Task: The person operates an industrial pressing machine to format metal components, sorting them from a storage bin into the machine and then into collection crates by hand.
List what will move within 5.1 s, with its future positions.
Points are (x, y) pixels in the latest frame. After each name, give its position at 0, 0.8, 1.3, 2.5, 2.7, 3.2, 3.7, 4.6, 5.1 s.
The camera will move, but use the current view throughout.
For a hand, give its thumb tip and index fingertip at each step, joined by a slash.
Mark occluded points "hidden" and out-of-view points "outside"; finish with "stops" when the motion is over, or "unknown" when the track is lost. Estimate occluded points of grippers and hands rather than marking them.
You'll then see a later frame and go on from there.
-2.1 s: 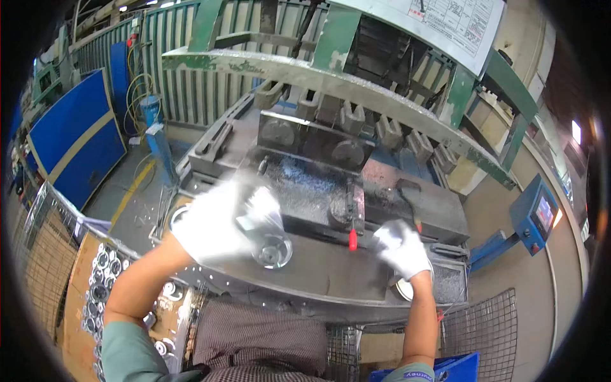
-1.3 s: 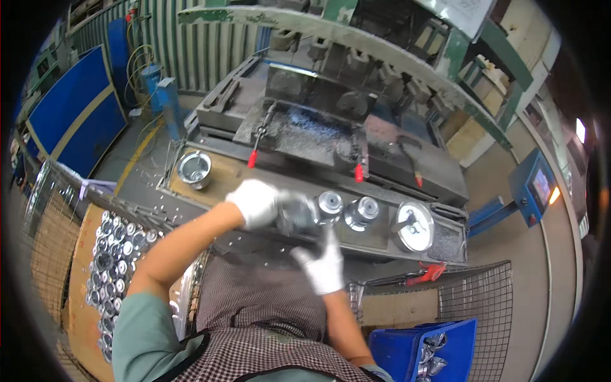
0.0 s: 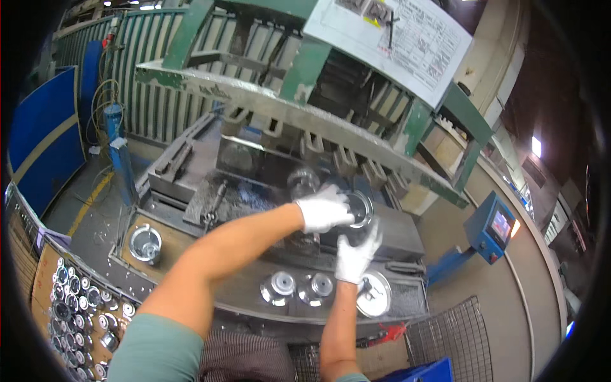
shiny metal cup housing: (355, 210) (230, 152) (239, 159) stops
red-handled toggle clamp: hidden (206, 244) (203, 246) hidden hidden hidden hidden hidden (223, 188)
left hand: (336, 224)/(344, 221) (240, 156)/(215, 143) (252, 166)/(225, 160) (205, 140)/(199, 148) (182, 216)/(179, 206) (109, 248)/(107, 243) (224, 151)/(223, 157) (100, 246)/(98, 241) (98, 245)/(97, 242)
right hand: (346, 236)/(374, 221) (201, 262)/(212, 227) (200, 246)/(205, 239) (215, 165)/(217, 162) (213, 169)/(211, 165) (193, 166)/(203, 169) (195, 172)/(201, 164) (202, 160)/(213, 151) (201, 293)/(197, 281)

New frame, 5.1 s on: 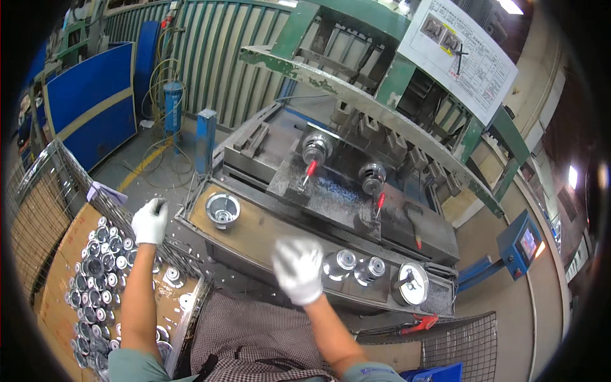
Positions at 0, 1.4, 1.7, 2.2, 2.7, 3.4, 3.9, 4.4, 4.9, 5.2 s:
shiny metal cup housing: (340, 265) (291, 289) (279, 288) (284, 301) (322, 338) (376, 377) hidden hidden hidden hidden
shiny metal cup housing: (369, 270) (361, 270) (362, 309) (339, 318) outside hidden hidden hidden hidden hidden
shiny metal cup housing: hidden hidden hidden hidden hidden hidden hidden (124, 348) (132, 335) (137, 327)
left hand: (164, 206)/(163, 203) (263, 276)/(299, 290) (257, 277)/(292, 287) (257, 290)/(287, 303) (309, 318)/(317, 336) (365, 354)/(364, 366) (299, 341)/(286, 327) (241, 321)/(236, 312) (140, 341)/(120, 323) (136, 330)/(121, 322)
right hand: (277, 258)/(279, 246) (363, 272)/(364, 258) (381, 321)/(373, 300) (358, 315)/(328, 310) outside outside/(374, 369) outside (375, 316)/(377, 307) (315, 341)/(316, 333) (315, 345)/(317, 335)

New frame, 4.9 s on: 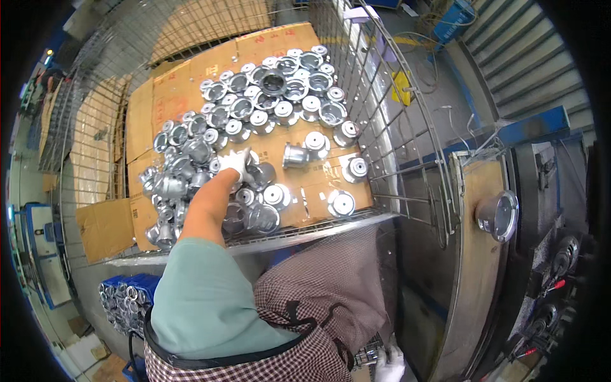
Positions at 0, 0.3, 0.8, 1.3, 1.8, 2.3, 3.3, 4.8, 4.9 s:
shiny metal cup housing: (261, 175) (262, 167) (306, 251) (492, 328) (486, 317) (488, 302) (494, 307) stops
shiny metal cup housing: (253, 193) (271, 195) (307, 197) (487, 283) (493, 278) (488, 259) (497, 261) stops
left hand: (250, 181)/(248, 149) (257, 169)/(250, 148) (307, 225)/(298, 180) (489, 266)/(504, 255) (475, 269)/(485, 270) (469, 270)/(482, 262) (432, 100)/(428, 92) (449, 124)/(443, 117) (451, 126)/(444, 117)
right hand: (383, 352)/(390, 345) (376, 349)/(386, 344) (351, 286)/(381, 261) (472, 325)/(483, 325) (466, 317)/(476, 317) (467, 302)/(479, 298) (453, 377)/outside (558, 307)/(561, 296) (571, 280)/(573, 272)

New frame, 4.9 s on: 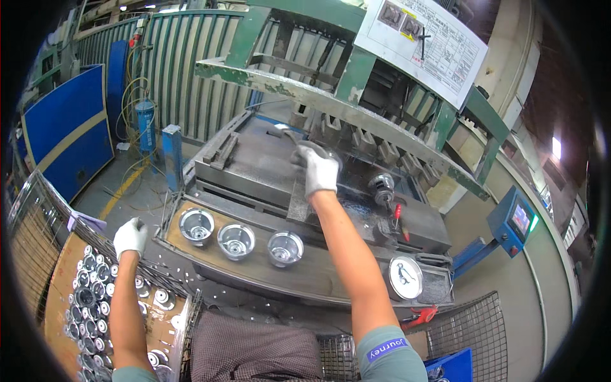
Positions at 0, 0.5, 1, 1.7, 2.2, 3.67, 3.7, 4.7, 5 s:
small dark brush: (291, 138) (355, 217) (402, 281) (410, 277) (398, 275) stops
red air blow gun: (423, 317) (423, 317) (423, 317) (423, 317) (423, 317) (366, 232) (360, 225) (418, 203) (404, 191)
right hand: (303, 148)/(300, 144) (404, 203)/(402, 199) (396, 288)/(404, 284) (411, 289)/(409, 285) (411, 303)/(424, 298) (365, 248)/(378, 231) (359, 237)/(371, 222) (410, 211)/(413, 216) (402, 198)/(403, 201)

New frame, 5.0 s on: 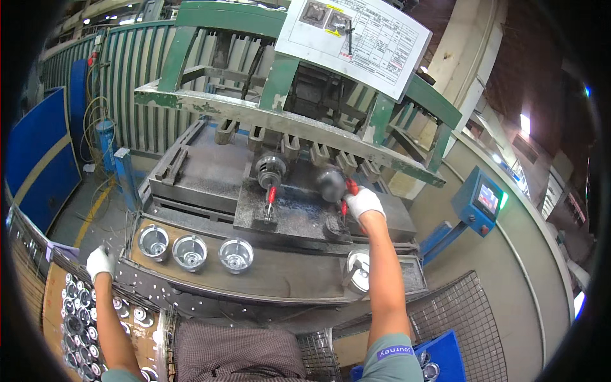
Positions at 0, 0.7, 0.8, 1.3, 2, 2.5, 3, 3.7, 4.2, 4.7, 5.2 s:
shiny metal cup housing: (330, 184) (330, 184) (330, 184) (330, 184) (330, 184) (290, 190) (338, 245) (321, 269) stops
shiny metal cup housing: (270, 170) (270, 170) (270, 170) (270, 170) (270, 170) (230, 159) (282, 263) (276, 273) stops
shiny metal cup housing: (236, 255) (236, 255) (236, 255) (236, 255) (236, 255) (236, 255) (236, 255) (253, 262) (306, 169) (292, 174) (292, 174)
shiny metal cup housing: (190, 252) (190, 252) (190, 252) (190, 252) (190, 252) (190, 252) (190, 252) (222, 258) (254, 263) (357, 220) (327, 225)
red air blow gun: (351, 186) (283, 178) (265, 163) (350, 225) (390, 307) stops
red-handled toggle clamp: (271, 195) (271, 195) (271, 195) (271, 195) (217, 190) (207, 235) stops
red-handled toggle clamp: (344, 207) (344, 207) (344, 207) (344, 207) (299, 199) stops
left hand: (110, 252)/(106, 255) (112, 254)/(109, 256) (111, 253)/(109, 254) (104, 241)/(94, 234) (229, 191)/(215, 191) (244, 177)/(220, 159) (266, 273)/(277, 256) (229, 267)/(244, 257) (242, 271)/(246, 259) (339, 245)/(348, 237) (328, 250)/(320, 201)
right hand: (350, 193)/(353, 196) (284, 190)/(292, 189) (264, 173)/(272, 174) (341, 237)/(352, 220) (308, 172)/(307, 172) (288, 181)/(309, 185) (332, 250)/(344, 237) (274, 302)/(294, 277) (302, 174)/(318, 180) (317, 175)/(309, 180) (336, 243)/(342, 227)

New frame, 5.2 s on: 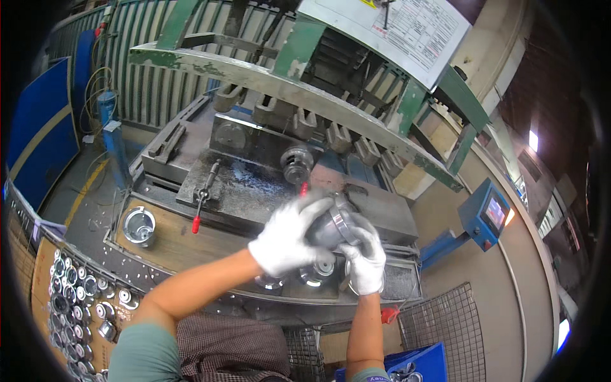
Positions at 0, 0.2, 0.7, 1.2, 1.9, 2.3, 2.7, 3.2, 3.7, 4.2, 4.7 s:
shiny metal cup housing: (319, 269) (319, 269) (319, 269) (319, 269) (319, 269) (307, 273) (308, 342) (379, 358) outside outside outside
shiny metal cup housing: (271, 280) (271, 280) (271, 280) (271, 280) (238, 282) (227, 304) (261, 312) (270, 334) (287, 347) outside outside
shiny metal cup housing: (333, 227) (260, 197) (232, 138) (229, 142) (229, 142) (229, 142) (229, 142) hidden hidden hidden hidden
left hand: (330, 254)/(328, 199) (269, 231)/(236, 178) (238, 156)/(223, 141) (196, 237)/(195, 229) (207, 257)/(230, 266) (200, 285)/(238, 298) (226, 294)/(261, 312) (236, 314)/(257, 328) (257, 325)/(275, 334) (348, 369)/(345, 365) (288, 355)/(289, 348)
right hand: (340, 247)/(349, 230) (284, 206)/(303, 184) (201, 213)/(207, 208) (220, 191)/(230, 176) (302, 313)/(323, 293) (305, 279)/(314, 259) (324, 341)/(299, 332) (381, 374)/(380, 360) outside outside/(357, 373) outside

